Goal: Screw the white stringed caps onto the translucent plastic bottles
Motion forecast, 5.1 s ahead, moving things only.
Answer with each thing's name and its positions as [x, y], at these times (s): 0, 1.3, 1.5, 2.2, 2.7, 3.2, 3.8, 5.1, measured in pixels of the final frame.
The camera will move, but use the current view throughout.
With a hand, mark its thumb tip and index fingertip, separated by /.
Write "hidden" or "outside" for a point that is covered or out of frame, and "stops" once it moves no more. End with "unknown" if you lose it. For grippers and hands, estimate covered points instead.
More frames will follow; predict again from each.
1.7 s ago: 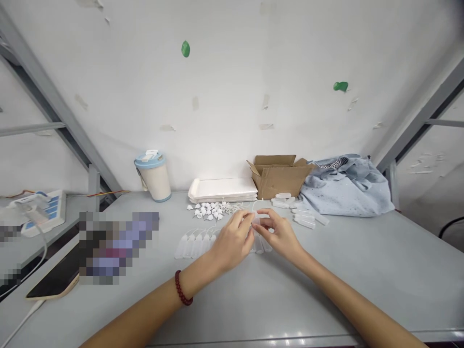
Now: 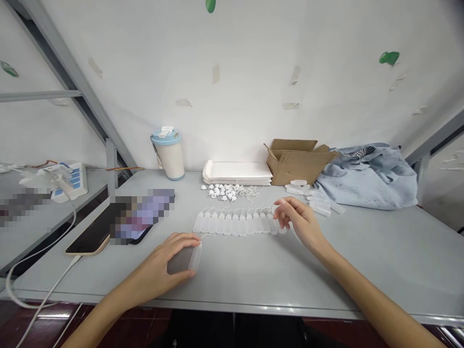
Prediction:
translucent plastic bottle: hidden hidden hidden [299, 194] [297, 192] [295, 195] [269, 208] [265, 217]
white stringed cap: hidden hidden hidden [243, 186] [242, 185] [247, 177] [248, 200] [259, 215]
left hand: [192, 268]/[201, 247] [246, 188]/[247, 192] [246, 188]/[247, 189] [244, 188]/[245, 190] [244, 186]/[246, 189] [251, 177]/[249, 177] [250, 202]/[250, 203] [263, 221]/[261, 223]
right hand: [281, 201]/[275, 207] [308, 198]/[301, 193] [304, 197]/[298, 190] [294, 198]/[287, 190] [292, 195]/[291, 185] [287, 196]/[288, 193] [274, 210]/[279, 210] [268, 224]/[261, 214]

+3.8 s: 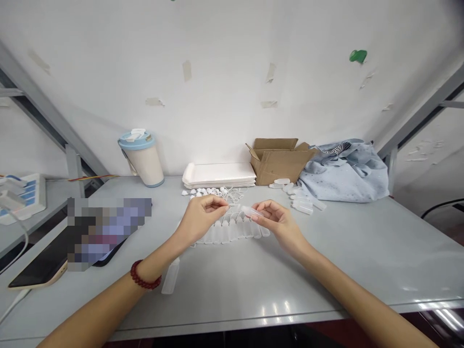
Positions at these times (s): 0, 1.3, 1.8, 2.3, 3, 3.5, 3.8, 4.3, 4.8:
translucent plastic bottle: [249, 213] [244, 223] [252, 235] [244, 251] [181, 285] [179, 280] [179, 279] [179, 277] [180, 274]
white stringed cap: [228, 206] [239, 222] [247, 220] [241, 234] [186, 265] [183, 261] stops
left hand: [230, 208]/[230, 209] [242, 229]/[241, 230] [249, 245]/[251, 224] [240, 257]/[250, 236] [172, 297]/[194, 272] [169, 294]/[190, 267] [163, 299]/[181, 259] [167, 297]/[180, 256] [166, 292]/[180, 255]
right hand: [254, 216]/[260, 215] [248, 231]/[241, 220] [253, 222]/[241, 223] [247, 244]/[230, 242] [242, 241]/[237, 243] [246, 233]/[242, 236] [223, 257]/[221, 250] [179, 300]/[184, 261] [179, 298]/[183, 258]

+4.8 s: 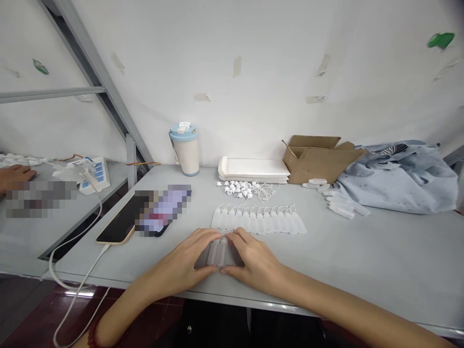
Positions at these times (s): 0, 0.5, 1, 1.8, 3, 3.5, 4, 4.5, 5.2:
translucent plastic bottle: hidden hidden hidden [337, 205] [271, 212] [276, 214] [278, 220] [277, 222] [243, 267]
white stringed cap: hidden hidden [262, 193] [238, 181] [267, 206] [275, 206] [275, 208] [276, 210] [245, 250]
left hand: [213, 266]/[223, 237] [228, 237]/[233, 221] [264, 198]/[265, 200] [245, 180]/[242, 180] [266, 215]/[273, 207] [269, 226]/[280, 207] [271, 220]/[279, 205] [276, 229]/[288, 209] [241, 277]/[255, 254]
right hand: [223, 274]/[224, 240] [280, 220]/[276, 213] [328, 200]/[320, 199] [342, 213]/[338, 212] [275, 217]/[270, 201] [277, 214]/[274, 205] [282, 211]/[271, 206] [283, 216]/[267, 209] [250, 268]/[245, 265]

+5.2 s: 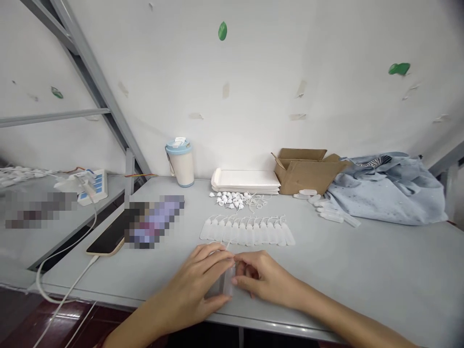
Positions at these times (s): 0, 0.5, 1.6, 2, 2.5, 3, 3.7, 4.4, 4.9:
translucent plastic bottle: [228, 280] [220, 278] [218, 270] stops
white stringed cap: [231, 262] [224, 260] [221, 255] [221, 255] [221, 255] [221, 255] [221, 255] [221, 255] hidden
white stringed cap: hidden hidden hidden hidden [251, 200] [252, 190] [235, 199] [252, 218] [255, 223]
left hand: [225, 291]/[238, 266] [214, 290]/[233, 267] [214, 284]/[228, 254] [235, 228]/[239, 221] [248, 204]/[254, 208] [256, 193]/[255, 194] [236, 196]/[236, 198] [247, 208]/[249, 214] [256, 223]/[254, 222]
right hand: [233, 281]/[230, 278] [232, 280]/[230, 277] [235, 291]/[231, 279] [258, 245]/[255, 243] [311, 208]/[303, 203] [331, 215]/[316, 208] unknown

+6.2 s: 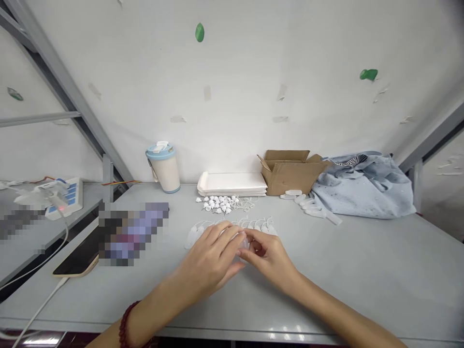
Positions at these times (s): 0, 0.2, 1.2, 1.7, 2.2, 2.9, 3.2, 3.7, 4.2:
translucent plastic bottle: [244, 246] [236, 263] [211, 283] stops
white stringed cap: [242, 235] [236, 249] [214, 264] stops
white stringed cap: hidden hidden hidden hidden hidden hidden hidden [244, 203] [240, 194]
left hand: [242, 261]/[247, 238] [233, 272]/[239, 250] [206, 294]/[220, 274] [202, 292]/[219, 270] [197, 299]/[210, 266] [203, 276]/[209, 251] [216, 224]/[219, 223] [247, 208]/[245, 212] [242, 194]/[242, 197]
right hand: [237, 250]/[234, 240] [232, 258]/[228, 257] [224, 286]/[216, 281] [223, 290]/[215, 284] [224, 290]/[214, 283] [229, 279]/[222, 275] [261, 224]/[256, 227] [308, 208]/[299, 204] [314, 214]/[304, 208]

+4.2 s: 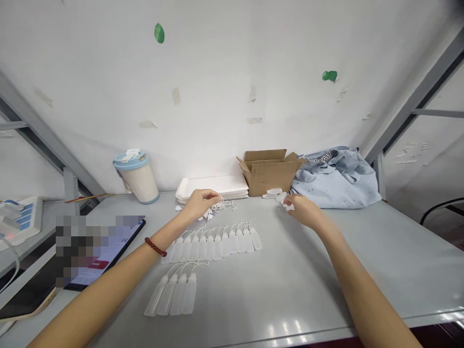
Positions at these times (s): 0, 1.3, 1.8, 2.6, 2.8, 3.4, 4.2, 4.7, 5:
translucent plastic bottle: hidden [273, 195] [274, 199] [236, 218] [221, 241] [223, 240] [226, 242] stops
white stringed cap: [219, 198] [215, 195] [211, 196] [206, 224] [211, 233] [216, 231] [219, 236] stops
left hand: [221, 198]/[222, 202] [218, 191]/[218, 194] [216, 195]/[215, 197] [208, 224]/[206, 222] [214, 232]/[214, 230] [210, 239]/[219, 236] [220, 238]/[220, 237] stops
right hand: [294, 211]/[284, 206] [282, 200]/[274, 191] [282, 203]/[271, 197] [239, 223]/[236, 216] [222, 247]/[217, 236] [225, 247]/[218, 229] [229, 246]/[221, 234] [224, 252]/[222, 231] [222, 252]/[223, 234]

